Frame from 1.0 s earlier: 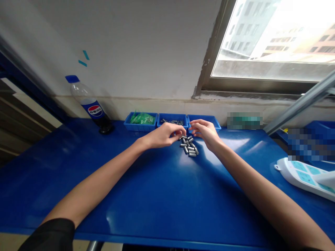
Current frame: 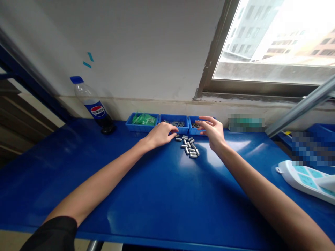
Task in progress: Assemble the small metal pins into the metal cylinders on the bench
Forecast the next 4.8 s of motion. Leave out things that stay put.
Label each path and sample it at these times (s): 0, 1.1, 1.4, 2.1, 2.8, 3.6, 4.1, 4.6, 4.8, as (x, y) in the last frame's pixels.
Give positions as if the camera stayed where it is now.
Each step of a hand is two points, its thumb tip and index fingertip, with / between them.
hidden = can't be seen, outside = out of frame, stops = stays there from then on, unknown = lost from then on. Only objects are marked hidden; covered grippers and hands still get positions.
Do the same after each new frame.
small silver metal cylinder: (178, 139) (181, 133) (181, 135) (180, 137) hidden hidden hidden hidden hidden
left hand: (176, 135)/(179, 134) (179, 136)/(181, 131) (181, 138)/(181, 132) (181, 139)/(181, 137) (180, 139)/(184, 139) (182, 143)/(186, 142) (178, 142)/(181, 141) (181, 135)/(178, 135) (180, 135)/(178, 133)
right hand: (197, 123)/(198, 120) (185, 133)/(183, 133) (184, 134)/(183, 134) (189, 128)/(188, 127) (185, 130)/(184, 118) (197, 134)/(195, 133) (191, 139)/(188, 137) (189, 143)/(185, 136) (186, 144)/(182, 138)

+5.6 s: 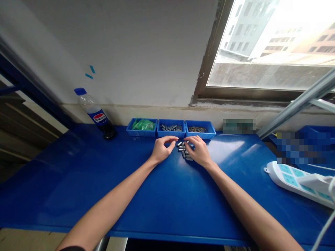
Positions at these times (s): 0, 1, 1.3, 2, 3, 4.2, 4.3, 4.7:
left hand: (175, 142)/(179, 140) (177, 141)/(178, 140) (177, 140)/(177, 140) (171, 136)/(172, 133) (178, 144)/(180, 146) (179, 144)/(180, 146) (179, 144)/(181, 145) (181, 144)/(182, 140)

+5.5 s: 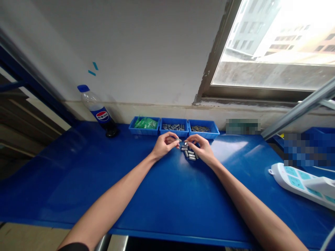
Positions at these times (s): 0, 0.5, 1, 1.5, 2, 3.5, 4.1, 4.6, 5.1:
small silver metal cylinder: hidden hidden (186, 143) (184, 141) (179, 142) hidden hidden hidden hidden
small silver metal cylinder: hidden hidden hidden hidden hidden hidden (190, 137) (184, 144) (177, 140)
left hand: (181, 142)/(177, 139) (177, 139)/(178, 139) (179, 142)/(180, 141) (182, 144)/(182, 139) (179, 137)/(178, 140) (179, 140)/(180, 139) (180, 141)/(180, 141) (183, 146)/(183, 142) (178, 138)/(177, 138)

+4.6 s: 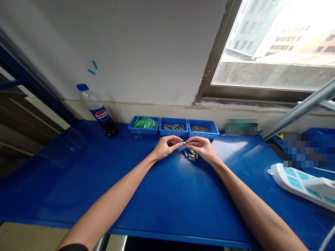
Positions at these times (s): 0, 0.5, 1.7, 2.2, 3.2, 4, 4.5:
small silver metal cylinder: (184, 144) (176, 140) hidden hidden hidden hidden hidden
small silver metal cylinder: hidden hidden hidden (187, 142) (172, 127) hidden hidden
small silver metal cylinder: hidden hidden hidden hidden (187, 143) (193, 138) (184, 144)
left hand: (182, 145)/(183, 142) (177, 137)/(177, 138) (172, 135)/(174, 135) (177, 138)/(178, 138) (172, 134)/(170, 127) (179, 141)/(180, 141) (182, 146)/(183, 141)
right hand: (187, 147)/(187, 143) (193, 139)/(191, 139) (192, 145)/(189, 142) (190, 142)/(189, 141) (187, 142)/(188, 141) (194, 136)/(194, 136) (187, 143)/(187, 142)

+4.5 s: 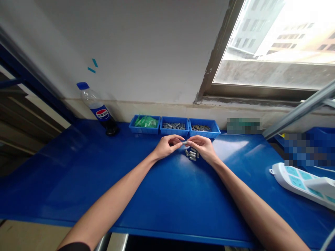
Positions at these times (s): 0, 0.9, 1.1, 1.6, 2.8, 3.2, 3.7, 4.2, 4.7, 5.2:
small silver metal cylinder: (185, 143) (173, 128) hidden hidden hidden hidden hidden hidden hidden hidden
small silver metal cylinder: hidden hidden hidden hidden (187, 140) (183, 142) (173, 125) hidden hidden hidden
small silver metal cylinder: hidden hidden hidden hidden hidden hidden hidden hidden (186, 144) (190, 136)
left hand: (183, 145)/(184, 141) (171, 131)/(171, 125) (174, 134)/(175, 131) (176, 138)/(179, 137) (181, 142)/(182, 141) (183, 145)/(183, 142) (172, 131)/(171, 126) (174, 134)/(175, 134) (175, 136)/(177, 136) (180, 141)/(182, 140)
right hand: (188, 142)/(188, 142) (187, 141)/(186, 143) (188, 143)/(188, 141) (184, 158)/(185, 146) (187, 142)/(187, 141) (185, 144)/(183, 142) (191, 141)/(191, 141) (190, 147)/(190, 146) (189, 147)/(188, 146) (193, 137)/(189, 138)

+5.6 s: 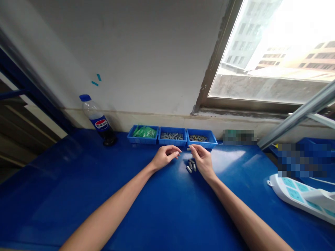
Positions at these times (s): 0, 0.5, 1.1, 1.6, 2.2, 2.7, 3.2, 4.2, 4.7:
small silver metal cylinder: (189, 147) (182, 151) (173, 140) (165, 133) hidden hidden hidden hidden hidden
small silver metal cylinder: hidden hidden hidden hidden (191, 161) (195, 157) (183, 154) (170, 138) hidden
left hand: (180, 153)/(181, 153) (181, 154)/(181, 152) (172, 145)/(173, 138) (172, 146)/(173, 142) (171, 146)/(175, 144) (170, 146)/(175, 144) (175, 150)/(179, 148) (169, 142)/(168, 136) (171, 144)/(172, 141)
right hand: (191, 148)/(189, 149) (184, 155)/(185, 153) (185, 153)/(184, 153) (184, 159)/(188, 154) (188, 161)/(188, 162) (190, 155)/(191, 157) (185, 156)/(186, 155) (185, 160)/(189, 160) (187, 160)/(189, 162)

